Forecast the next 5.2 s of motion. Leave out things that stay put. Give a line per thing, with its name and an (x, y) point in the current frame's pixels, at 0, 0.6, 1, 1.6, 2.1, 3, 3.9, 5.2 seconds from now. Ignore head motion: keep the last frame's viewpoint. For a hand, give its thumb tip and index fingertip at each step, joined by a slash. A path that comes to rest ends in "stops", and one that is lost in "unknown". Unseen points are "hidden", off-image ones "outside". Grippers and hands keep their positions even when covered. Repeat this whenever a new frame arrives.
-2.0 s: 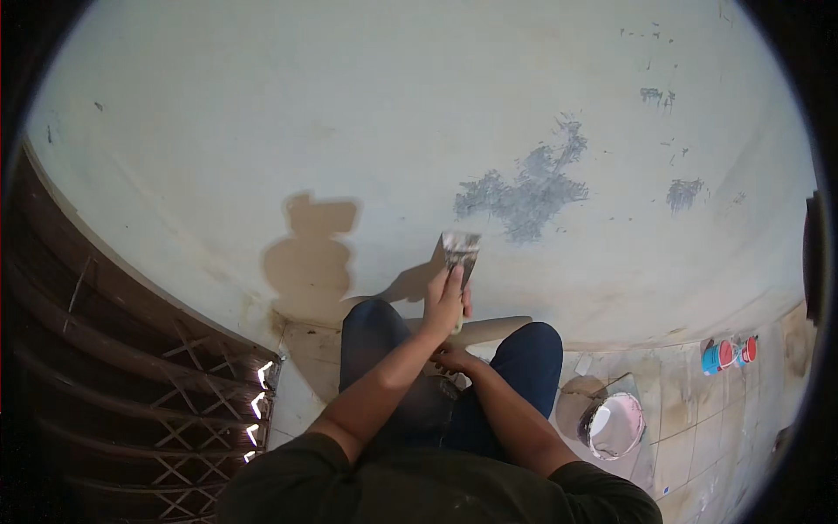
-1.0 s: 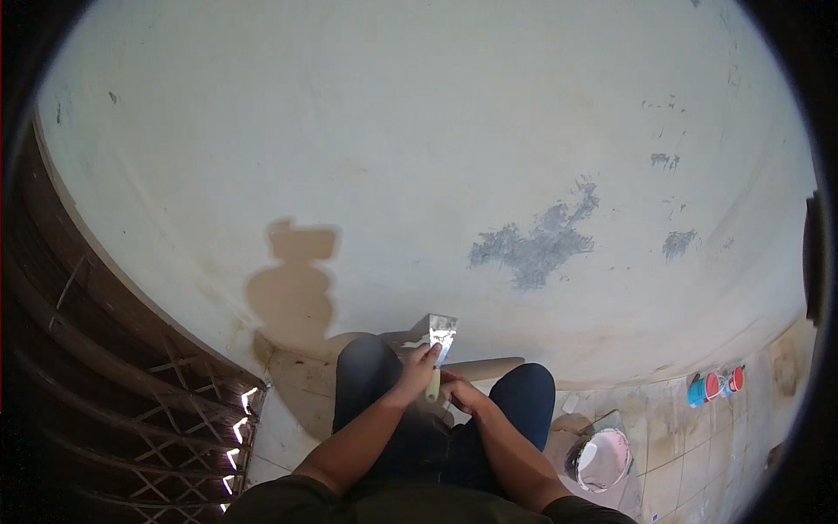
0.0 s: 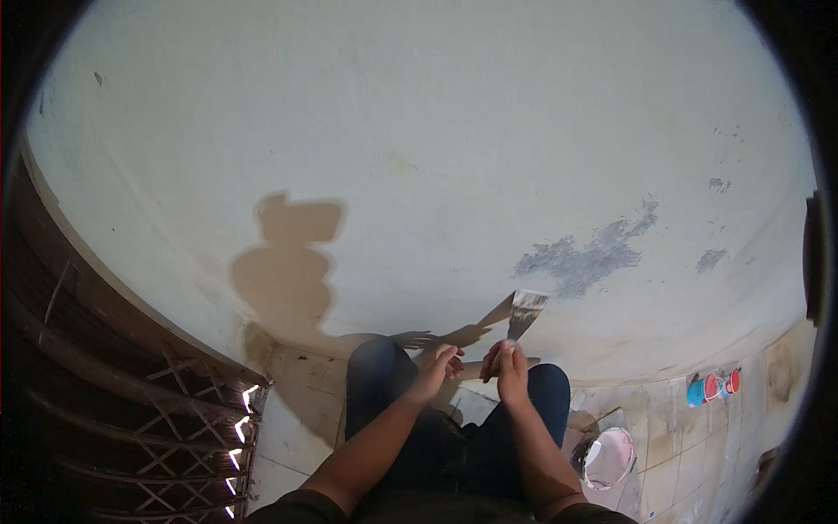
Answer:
metal putty knife with pale green handle: (516, 329) (468, 365) (478, 356) (465, 366) (504, 337) (538, 303) (501, 344) (513, 323)
left hand: (452, 344)/(462, 354) (455, 353)/(462, 354) (456, 351)/(456, 353) (475, 380)/(461, 363) (440, 336)/(457, 345) (449, 341)/(460, 351) (454, 345)/(464, 355) (458, 343)/(465, 352)
right hand: (507, 342)/(492, 352) (451, 378)/(454, 379) (462, 369)/(462, 376) (453, 386)/(446, 380) (493, 351)/(486, 356) (532, 326)/(509, 331) (506, 363)/(489, 374) (509, 346)/(494, 348)

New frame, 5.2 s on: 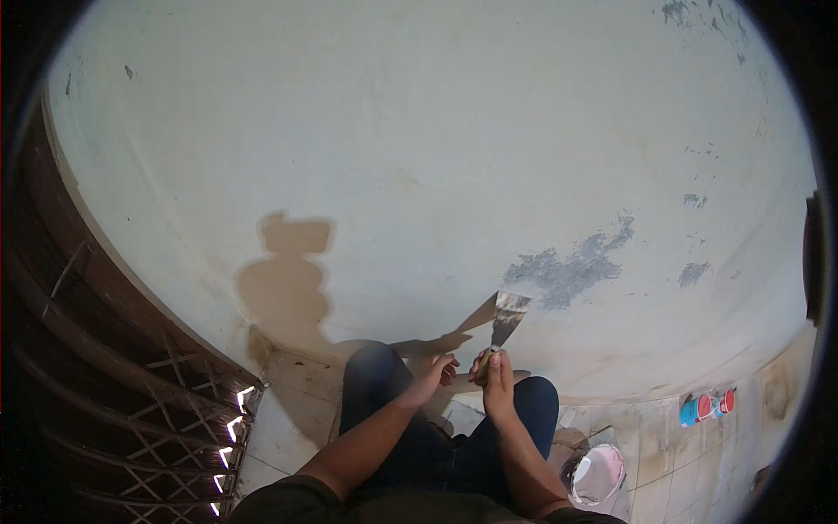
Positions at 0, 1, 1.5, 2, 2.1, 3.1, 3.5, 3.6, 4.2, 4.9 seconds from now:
metal putty knife with pale green handle: (501, 333) (548, 317) (532, 343) (528, 368) (525, 371) (504, 375) stops
left hand: (449, 352)/(455, 362) (457, 351)/(457, 338) (473, 361)/(471, 338) (470, 357)/(471, 347) (473, 360)/(472, 351) (471, 370)/(466, 365) (474, 370)/(469, 368) (471, 371)/(468, 368) (471, 372)/(464, 366) (461, 369)/(458, 363)
right hand: (497, 354)/(483, 355) (510, 365)/(519, 337) (505, 412)/(507, 375) (498, 434)/(501, 397) (496, 437)/(510, 414) (486, 433)/(491, 414) (494, 433)/(489, 396) (491, 434)/(486, 394) (487, 432)/(493, 411) (483, 435)/(494, 415)

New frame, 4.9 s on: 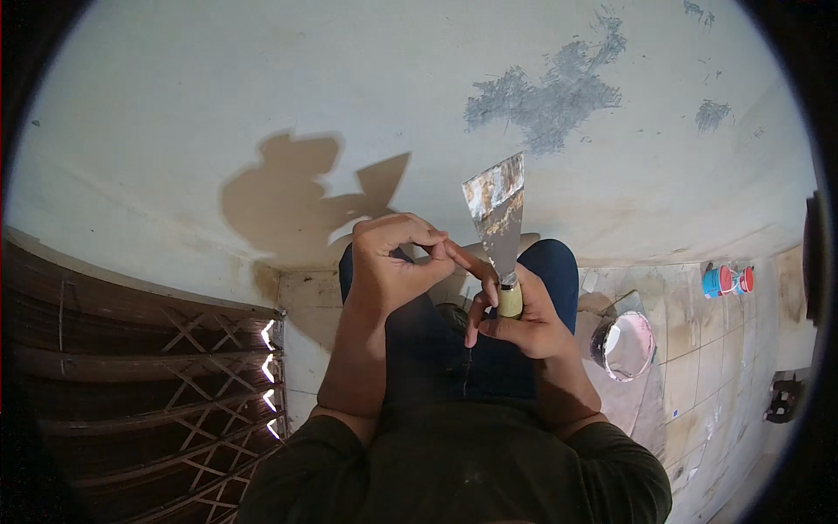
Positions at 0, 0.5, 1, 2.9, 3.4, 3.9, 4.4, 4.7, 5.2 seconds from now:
metal putty knife with pale green handle: (501, 245) (479, 256) (462, 254) (481, 261) (526, 143) (561, 193) (552, 229) (592, 269) (534, 176)
left hand: (443, 245)/(437, 238) (443, 251)/(441, 229) (456, 267)/(458, 248) (458, 270)/(457, 264) (468, 257)/(463, 249) (465, 260)/(460, 255) (446, 255)/(446, 257) (445, 251)/(447, 254) (450, 247)/(451, 250)
right hand: (484, 325)/(492, 299) (475, 324)/(480, 304) (476, 320)/(457, 287) (496, 240)/(497, 234) (568, 175)/(577, 207) (578, 212)/(579, 235) (567, 272)/(584, 277) (561, 369)/(585, 345) (561, 371)/(576, 348)

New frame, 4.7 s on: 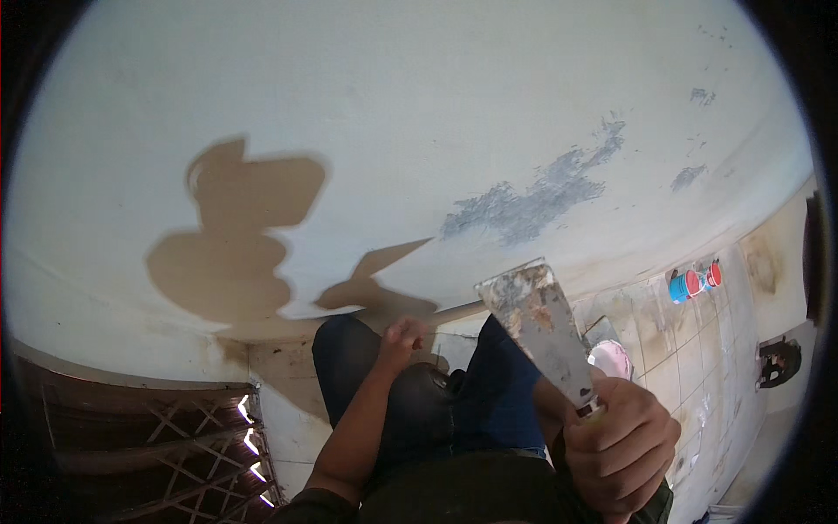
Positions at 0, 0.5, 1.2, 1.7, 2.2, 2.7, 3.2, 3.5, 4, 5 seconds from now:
metal putty knife with pale green handle: (567, 371) (509, 303) (527, 331) (546, 347) (530, 294) (520, 347) (493, 274) (445, 354) (452, 365) (516, 285)
left hand: (409, 330)/(411, 332) (413, 326)/(414, 327) (412, 330)/(411, 330) (419, 334)/(416, 333) (416, 331)/(416, 332) (414, 333)/(415, 333) (414, 326)/(414, 326) (410, 338)/(430, 327) (502, 484)/(486, 450) (545, 360)/(505, 347)
right hand: (548, 463)/(566, 435) (550, 477)/(560, 449) (549, 449)/(535, 417) (582, 445)/(578, 419) (538, 436)/(542, 392) (545, 387)/(555, 368) (504, 295)/(499, 291) (446, 355)/(449, 347) (454, 336)/(463, 326) (399, 382)/(395, 369)

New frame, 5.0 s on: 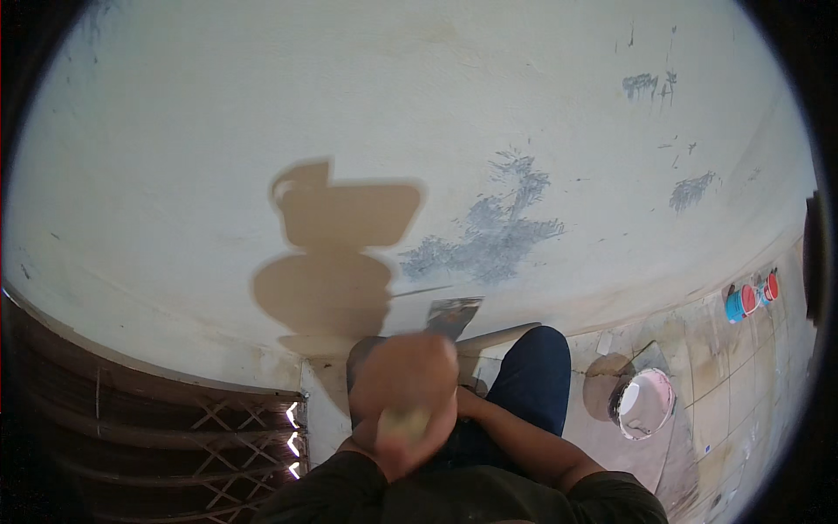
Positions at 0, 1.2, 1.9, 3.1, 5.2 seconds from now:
metal putty knife with pale green handle: (443, 330) (436, 317) (441, 339) (431, 435) (443, 320)
left hand: (437, 404)/(440, 383) (437, 402)/(445, 353) (475, 431)/(447, 405) outside (471, 376)/(462, 378)

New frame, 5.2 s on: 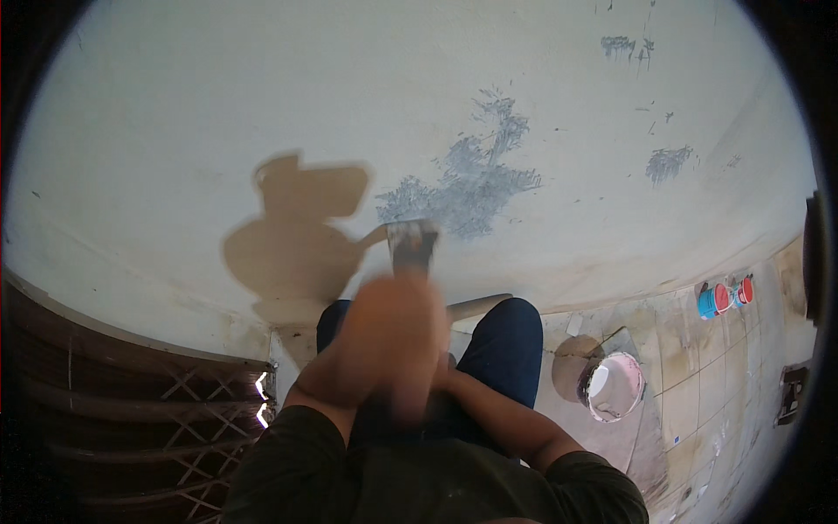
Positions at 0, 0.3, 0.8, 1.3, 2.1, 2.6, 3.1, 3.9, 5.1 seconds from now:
metal putty knife with pale green handle: (411, 267) (420, 310) (397, 260) (378, 216) (383, 268) (381, 315) (378, 248) (382, 307) (420, 348)
left hand: (440, 327)/(430, 331) (420, 387)/(420, 378) (409, 275)/(416, 293) (411, 243)/(408, 262) (367, 273)/(386, 263) (351, 461)/(383, 398) (332, 371)/(373, 308) (323, 286)/(347, 291) (383, 315)/(398, 311)
right hand: (403, 377)/(402, 367) (408, 389)/(405, 374) (405, 370)/(409, 358) (402, 372)/(408, 364) (408, 370)/(413, 362) (404, 372)/(413, 363) (403, 372)/(410, 367) (431, 330)/(434, 319) (412, 351)/(400, 352)

